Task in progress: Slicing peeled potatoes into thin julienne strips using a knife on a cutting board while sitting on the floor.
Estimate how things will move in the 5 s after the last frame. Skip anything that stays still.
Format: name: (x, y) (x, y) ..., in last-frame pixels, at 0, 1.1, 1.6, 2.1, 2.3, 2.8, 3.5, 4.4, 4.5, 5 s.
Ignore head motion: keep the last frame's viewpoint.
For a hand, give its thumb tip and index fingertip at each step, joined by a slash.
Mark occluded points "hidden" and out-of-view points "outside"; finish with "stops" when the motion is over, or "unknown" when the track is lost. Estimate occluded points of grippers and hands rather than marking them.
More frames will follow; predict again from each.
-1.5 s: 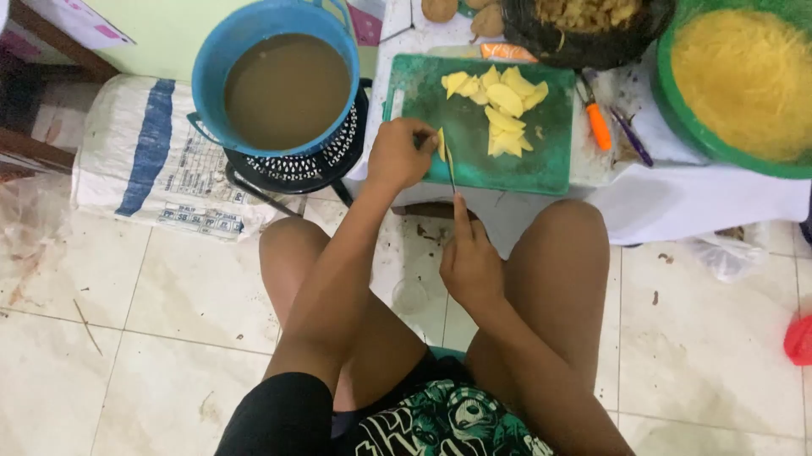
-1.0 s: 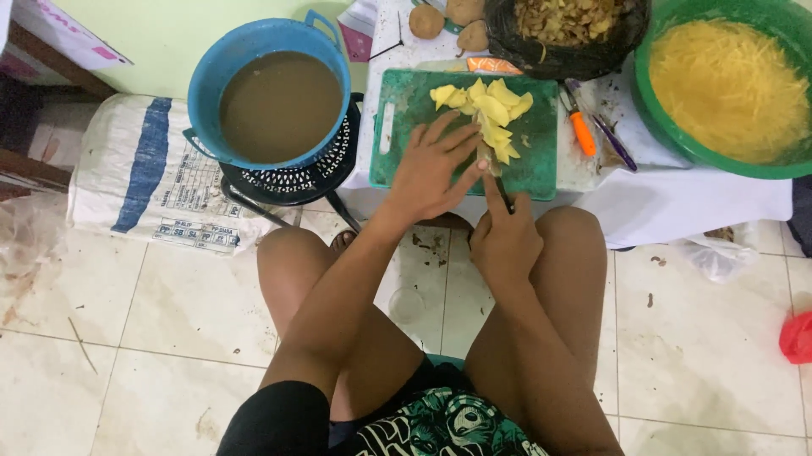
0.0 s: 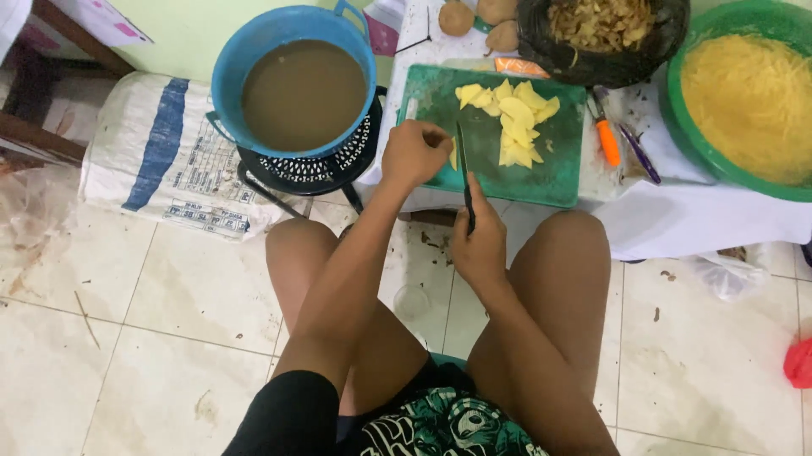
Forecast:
black-handled kitchen knife: (466, 177) (462, 172) (457, 167) (455, 162) (455, 161) (459, 178) (482, 190) (517, 182) (523, 175) (495, 182)
left hand: (444, 144)/(445, 138) (442, 150)/(445, 145) (439, 149)/(443, 144) (441, 153)/(443, 145) (440, 152)/(442, 145) (445, 153)/(446, 145) (446, 154)/(447, 143) (511, 139)/(525, 118) (482, 125)/(494, 117) (449, 159)/(443, 152)
right hand: (466, 211)/(472, 173) (464, 209)/(466, 170) (454, 210)/(462, 168) (451, 200)/(458, 159) (453, 203)/(459, 163) (458, 221)/(463, 182) (490, 239)/(484, 196) (527, 223)/(514, 190) (529, 217)/(525, 180) (502, 219)/(502, 182)

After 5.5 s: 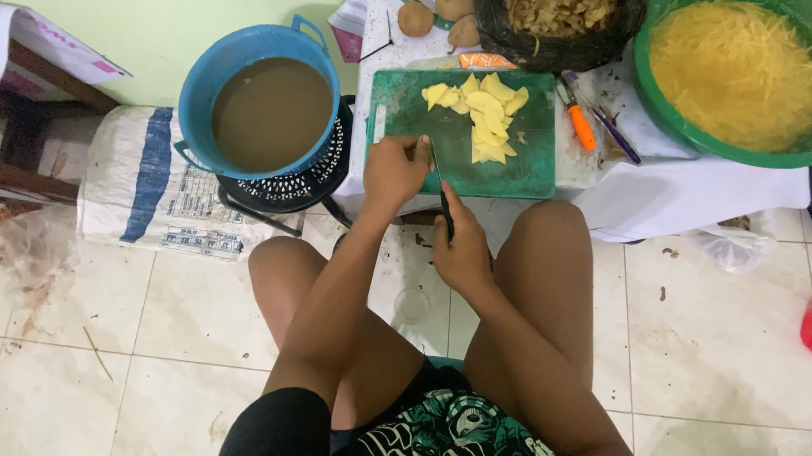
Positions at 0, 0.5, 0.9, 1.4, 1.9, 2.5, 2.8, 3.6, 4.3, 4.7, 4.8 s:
black-handled kitchen knife: (441, 187) (446, 180) (442, 183) (440, 186) (439, 180) (438, 180) (435, 169) (462, 164) (480, 167) (543, 184) (547, 182)
left hand: (420, 141)/(424, 153) (421, 154)/(420, 151) (422, 157)/(424, 153) (421, 157)/(423, 152) (420, 155)/(423, 151) (420, 156)/(424, 153) (418, 156)/(421, 153) (420, 141)/(425, 130) (484, 142)/(476, 115) (432, 156)/(424, 128) (428, 170)/(422, 144)
right hand: (443, 221)/(446, 182) (450, 215)/(453, 179) (449, 218)/(447, 182) (450, 226)/(447, 186) (447, 225)/(443, 182) (442, 222)/(443, 181) (439, 213)/(441, 172) (477, 200)/(460, 170) (478, 191)/(491, 156) (573, 206)/(565, 184) (587, 199)/(575, 181)

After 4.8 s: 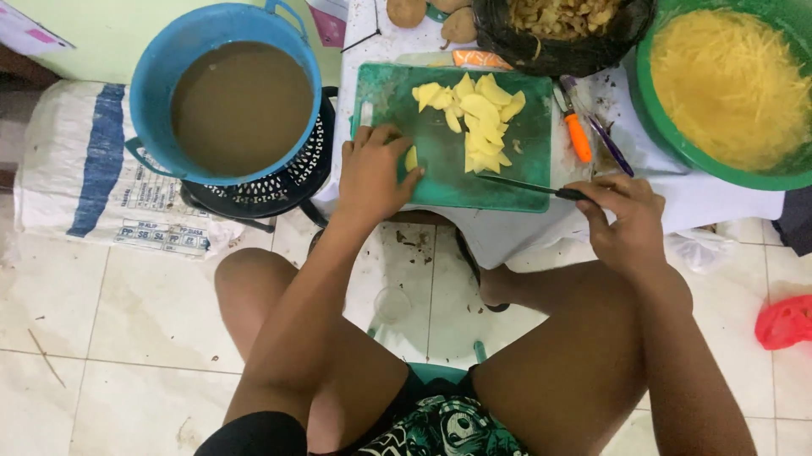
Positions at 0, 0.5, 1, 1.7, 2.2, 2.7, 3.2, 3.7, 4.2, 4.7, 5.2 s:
black-handled kitchen knife: (539, 189) (513, 144) (486, 112) (521, 74) (449, 188) (435, 185) (434, 187) (436, 186) (432, 180) (439, 184) (435, 186)
small peeled potato chunk: (411, 158) (412, 160) (414, 166) (418, 170) (422, 160) (425, 170) stops
pile of potato slices: (480, 113) (474, 109) (465, 85) (471, 90) stops
left hand: (414, 173)/(407, 144) (415, 175)/(413, 144) (414, 180)/(418, 152) (412, 179)/(421, 160) (421, 173)/(421, 165) stops
right hand: (579, 208)/(568, 189) (556, 145)/(543, 133) (522, 114)/(513, 101) (548, 98)/(537, 84) (464, 221)/(459, 189) (444, 236)/(440, 191) (444, 236)/(439, 193) (446, 232)/(440, 190) (441, 226)/(438, 182) (449, 233)/(445, 189) (444, 234)/(438, 192)

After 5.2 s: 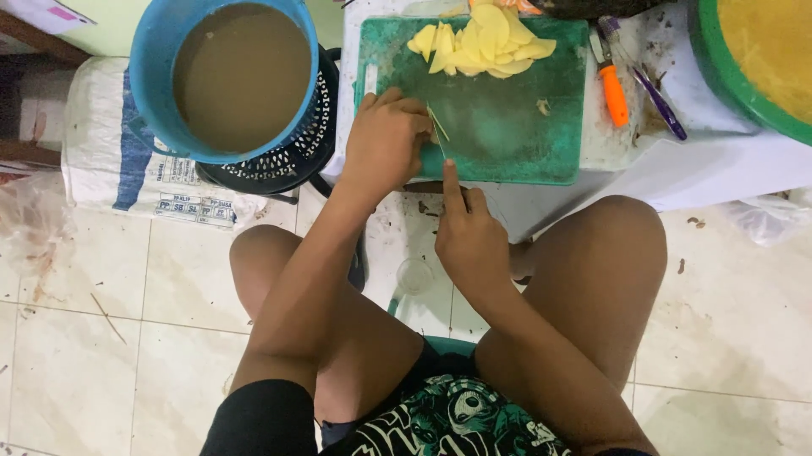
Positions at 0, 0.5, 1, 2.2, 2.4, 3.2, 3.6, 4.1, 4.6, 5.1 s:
black-handled kitchen knife: (444, 157) (443, 155) (442, 155) (439, 155) (439, 156) (436, 147) (457, 140) (436, 154) (434, 148) (456, 147)
right hand: (455, 208)/(447, 163) (452, 206)/(447, 161) (452, 207)/(447, 158) (449, 209)/(443, 161) (452, 208)/(444, 161) (443, 197)/(440, 149) (463, 192)/(463, 139) (446, 206)/(442, 159) (440, 199)/(438, 149) (462, 196)/(462, 146)

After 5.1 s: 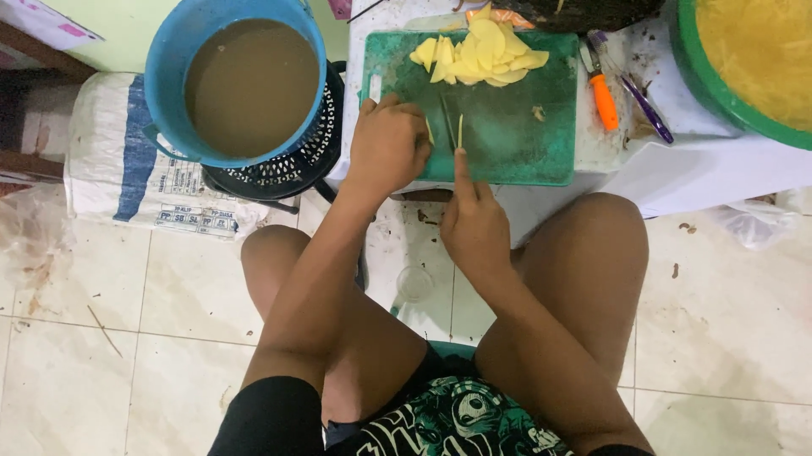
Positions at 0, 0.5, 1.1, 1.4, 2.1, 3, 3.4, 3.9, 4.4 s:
black-handled kitchen knife: (455, 148) (438, 157) (454, 142) (436, 152) (440, 147) (429, 155) (444, 146) (488, 152) (495, 157)
left hand: (421, 141)/(421, 142) (421, 144)/(421, 140) (419, 140)/(419, 142) (419, 140)/(417, 140) (410, 138)/(411, 141) (403, 143)/(405, 143) (398, 139)/(401, 137) (443, 149)/(455, 135) (496, 157)/(485, 143)
right hand: (462, 195)/(461, 147) (449, 206)/(445, 158) (460, 187)/(460, 139) (443, 201)/(439, 155) (448, 192)/(445, 144) (442, 201)/(435, 155) (453, 189)/(449, 144) (504, 196)/(492, 165) (502, 200)/(488, 169)

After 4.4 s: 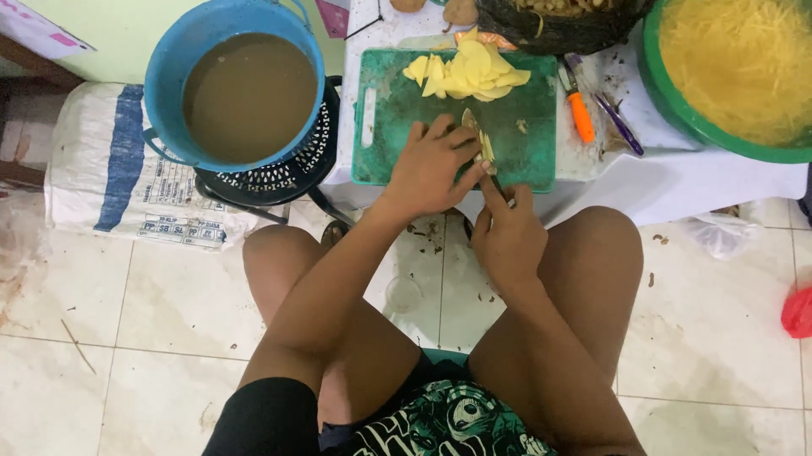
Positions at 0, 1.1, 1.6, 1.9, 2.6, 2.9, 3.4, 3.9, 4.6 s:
black-handled kitchen knife: (487, 162) (501, 155) (517, 144) (511, 143) (486, 154) (454, 161) (450, 161) (461, 168) (455, 181)
thin potato slice: hidden hidden hidden hidden (412, 75) (413, 71) (404, 78) (420, 155) (439, 160)
left hand: (489, 162)/(478, 149) (442, 116)/(446, 93) (455, 96)/(464, 81) (452, 101)/(463, 86) (412, 84)/(413, 87) (412, 85)/(414, 86) (394, 79)/(397, 77) (409, 150)/(419, 133) (430, 158)/(432, 163)
right hand: (494, 203)/(481, 174) (509, 196)/(513, 160) (523, 185)/(529, 150) (517, 185)/(523, 150) (501, 184)/(499, 155) (470, 189)/(464, 158) (464, 185)/(459, 153) (476, 195)/(472, 163) (471, 222)/(460, 181)

